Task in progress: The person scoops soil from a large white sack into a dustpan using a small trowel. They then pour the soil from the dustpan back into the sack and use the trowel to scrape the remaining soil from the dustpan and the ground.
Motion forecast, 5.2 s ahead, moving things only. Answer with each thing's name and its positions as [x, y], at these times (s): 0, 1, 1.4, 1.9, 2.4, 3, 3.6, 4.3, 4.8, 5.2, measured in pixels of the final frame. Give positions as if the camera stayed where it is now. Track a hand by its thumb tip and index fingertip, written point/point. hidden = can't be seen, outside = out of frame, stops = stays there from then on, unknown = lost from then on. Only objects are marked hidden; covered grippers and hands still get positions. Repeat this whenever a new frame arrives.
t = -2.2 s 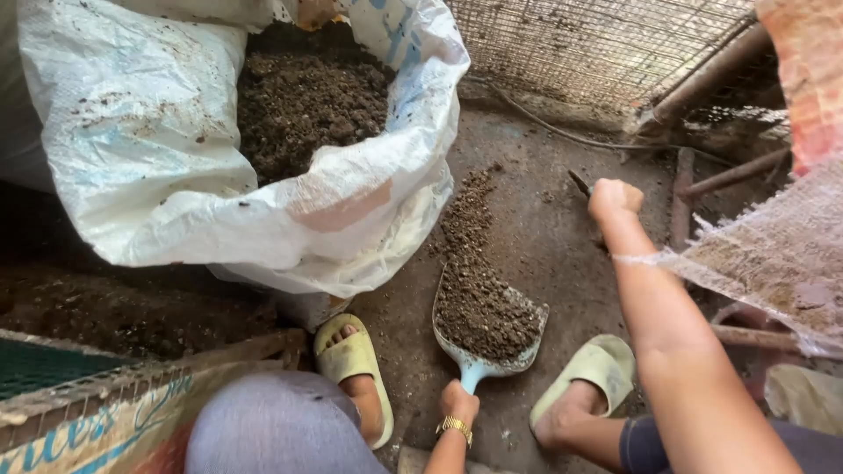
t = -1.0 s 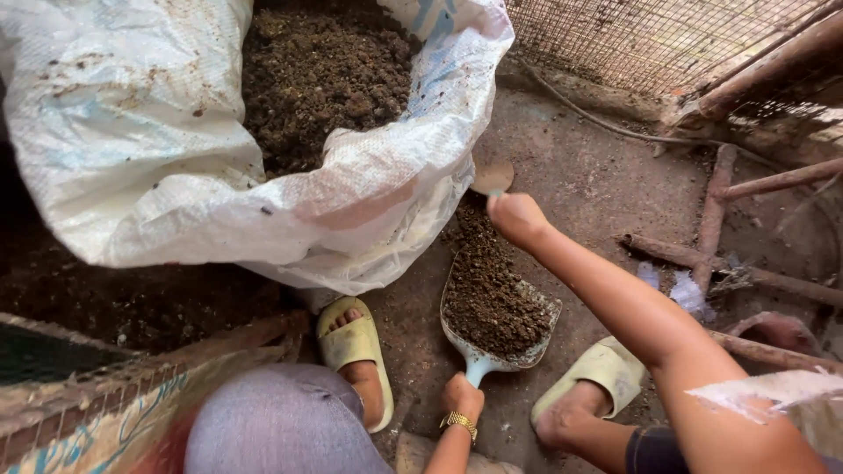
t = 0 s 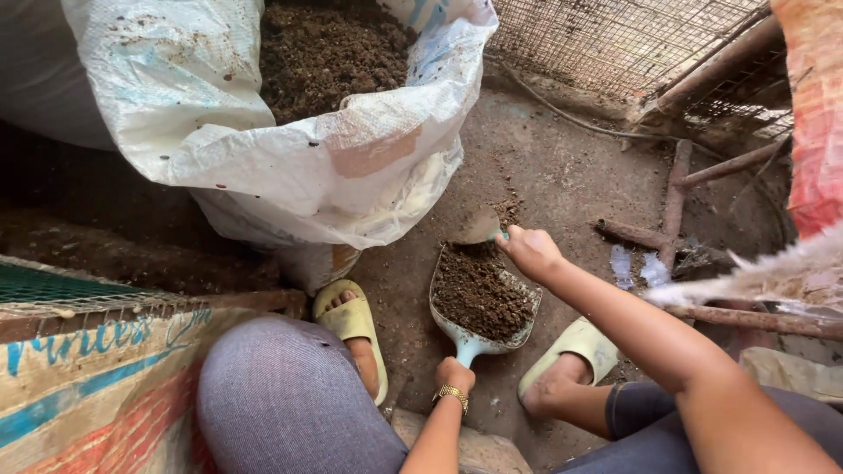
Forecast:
small trowel with teal handle: [479, 229] [495, 282] [495, 295] [565, 259] [505, 284] [503, 280] [509, 278] [510, 162] [459, 198] [463, 233]
left hand: [466, 375]/[460, 367] [465, 373]/[456, 365] [472, 387]/[461, 372] [463, 380]/[453, 364] [443, 357]/[452, 369] [443, 358]/[451, 369] [465, 380]/[455, 367] stops
right hand: [495, 235]/[514, 248] [499, 310]/[499, 308] [522, 323]/[514, 316] [589, 277]/[584, 270] [533, 297]/[529, 294] [528, 289]/[521, 289] [533, 281]/[529, 277] [516, 189]/[501, 156] [480, 208]/[481, 211] [497, 244]/[482, 242]

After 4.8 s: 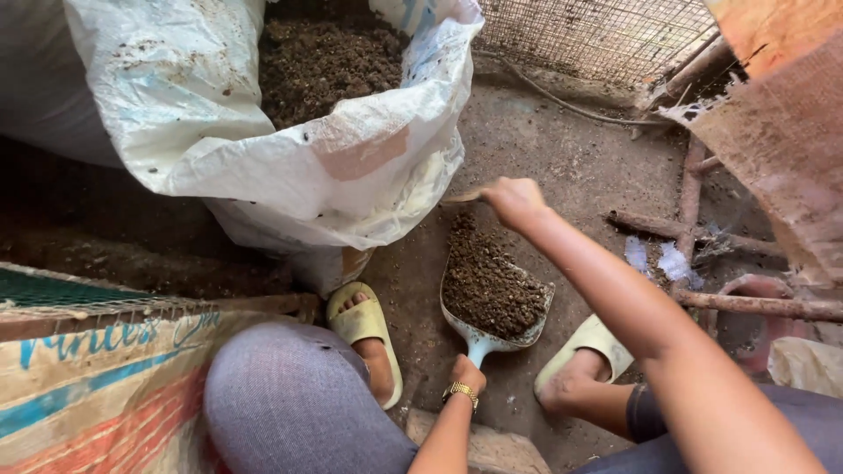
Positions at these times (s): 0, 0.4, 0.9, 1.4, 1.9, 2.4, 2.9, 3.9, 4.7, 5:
light blue dustpan: [494, 308] [492, 306] [492, 301] [480, 303] [490, 301] [479, 305] [486, 305] [473, 307] [480, 309] [484, 306]
small trowel with teal handle: [464, 196] [471, 231] [528, 222] [502, 277] [494, 242] [487, 279] [554, 270] [493, 250] [492, 285] [498, 279]
left hand: [478, 377]/[468, 364] [477, 374]/[467, 364] [476, 372]/[466, 362] [474, 372]/[464, 360] [475, 373]/[465, 364] [476, 377]/[466, 365] [459, 369]/[450, 360] [459, 371]/[449, 366] [461, 378]/[449, 367] [462, 379]/[451, 366]
right hand: [484, 205]/[486, 208] [504, 241]/[489, 239] [557, 240]/[550, 226] [508, 310]/[508, 306] [519, 260]/[515, 254] [495, 310]/[494, 306] [572, 288]/[570, 271] [479, 253]/[480, 253] [515, 304]/[512, 291] [519, 293]/[517, 281]

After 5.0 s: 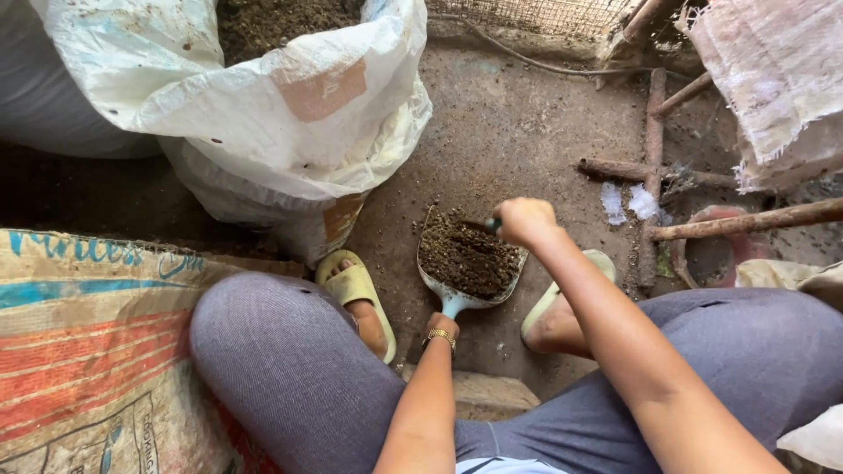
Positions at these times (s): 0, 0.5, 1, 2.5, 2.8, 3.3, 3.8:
light blue dustpan: [469, 263] [464, 267] [467, 267] [466, 237] [468, 204] [494, 184] [527, 128]
small trowel with teal handle: [477, 226] [460, 233] [477, 238] [504, 222] [525, 191] [643, 200] [655, 200]
left hand: [455, 334]/[444, 324] [453, 335]/[443, 326] [454, 336]/[443, 328] [466, 305]/[453, 293] [469, 273]/[458, 265] [480, 268]/[474, 260] [493, 239]/[487, 222]
right hand: [498, 236]/[495, 227] [482, 244]/[485, 238] [495, 243]/[496, 234] [526, 237]/[525, 226] [552, 215]/[549, 200] [668, 198]/[670, 185] [690, 196]/[689, 196]

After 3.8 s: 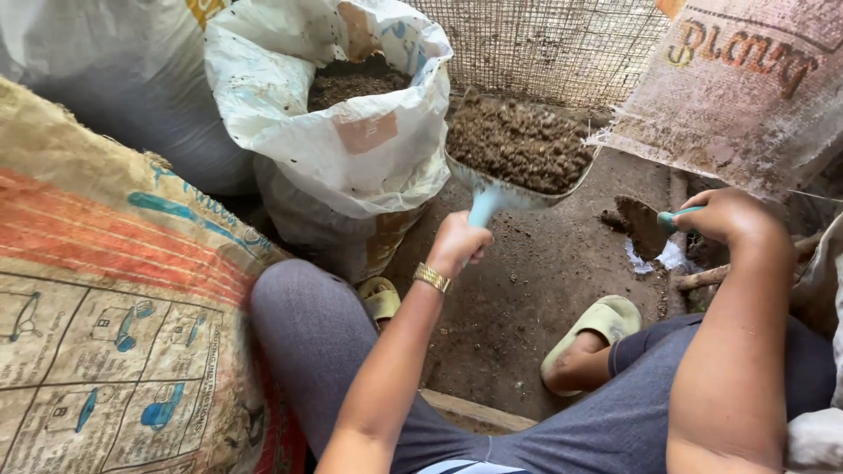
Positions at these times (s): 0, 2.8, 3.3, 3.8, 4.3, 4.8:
light blue dustpan: [516, 155] [386, 129] [503, 129] [511, 114] [508, 107] [505, 101]
small trowel with teal handle: [644, 225] [585, 248] [520, 282] [510, 287] [510, 271] [518, 229]
left hand: [489, 242]/[487, 231] [421, 136]/[406, 147] [456, 199]/[455, 185] [466, 184]/[467, 179] [469, 177]/[467, 172] [472, 175]/[471, 173]
right hand: [673, 220]/[676, 222] [609, 242]/[612, 246] [546, 292]/[535, 304] [506, 314]/[522, 321] [506, 300]/[519, 308] [508, 254]/[518, 262]

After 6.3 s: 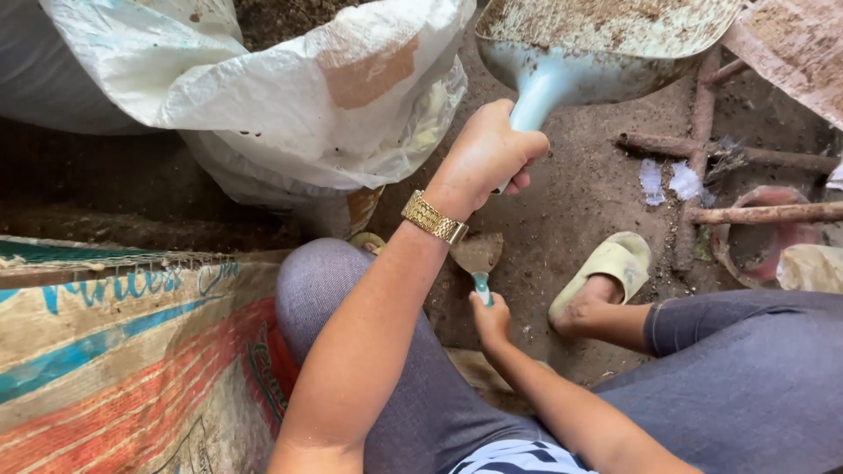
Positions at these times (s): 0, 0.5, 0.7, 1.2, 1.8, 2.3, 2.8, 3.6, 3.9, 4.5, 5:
light blue dustpan: [595, 33] [598, 31] [606, 33] [591, 35] [573, 66] [576, 90] [563, 92] [491, 172] [488, 216] [483, 234] [484, 232]
small trowel with teal handle: [477, 255] [482, 225] [464, 239] [493, 215] [535, 261] [521, 247] [539, 220] [561, 189] [566, 207] [502, 223] [495, 218]
left hand: [538, 151]/[531, 141] [528, 157]/[523, 148] [537, 157]/[531, 148] [524, 160]/[519, 153] [519, 163]/[505, 149] [519, 169]/[515, 159] [500, 173]/[489, 154] [460, 201]/[452, 201] [458, 243]/[454, 242] [461, 282]/[453, 274] [458, 277]/[452, 272]
right hand: [471, 292]/[484, 294] [467, 266]/[479, 269] [442, 275]/[454, 280] [478, 245]/[483, 256] [532, 291]/[534, 303] [513, 280]/[519, 290] [536, 250]/[544, 258] [578, 213]/[588, 211] [597, 222]/[596, 216] [531, 231]/[531, 236] [524, 230]/[523, 233]

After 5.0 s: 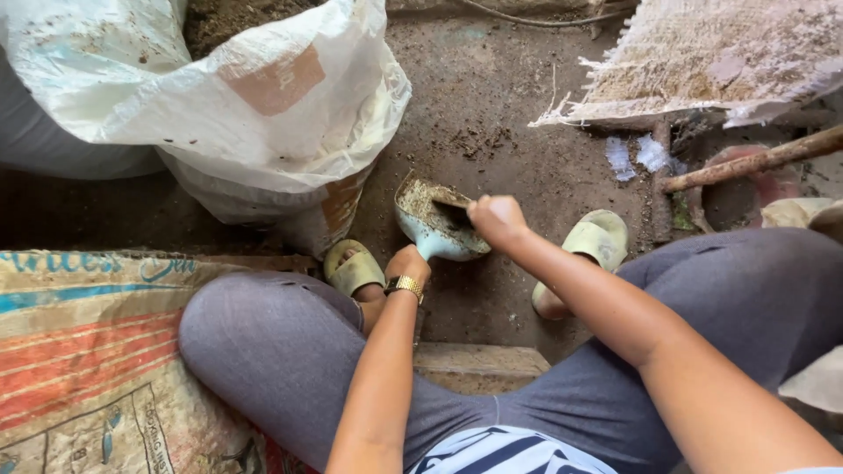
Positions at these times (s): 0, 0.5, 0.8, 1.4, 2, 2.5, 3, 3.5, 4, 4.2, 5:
light blue dustpan: [440, 221] [436, 221] [446, 222] [447, 235] [457, 236] [457, 241] [455, 240] [474, 240] [478, 245] stops
small trowel with teal handle: [452, 208] [453, 222] [454, 200] [447, 228] [458, 212] [455, 231] [449, 221] [450, 229] [441, 206] [439, 210] [439, 182]
left hand: [419, 266]/[416, 263] [421, 264]/[419, 261] [425, 262]/[423, 260] [438, 282]/[437, 279] [457, 298]/[450, 291] [471, 306]/[469, 306] [468, 306]/[467, 307] [474, 308]/[471, 305] [474, 307]/[471, 302] [473, 304]/[471, 303] [468, 301]/[465, 299]
right hand: [481, 216]/[481, 219] [483, 228]/[484, 237] [482, 203]/[484, 213] [469, 217]/[472, 229] [478, 219]/[484, 211] [471, 250]/[470, 236] [469, 244]/[466, 237] [464, 238]/[466, 230] [465, 210]/[464, 212] [462, 219]/[460, 220] [452, 206]/[454, 198]

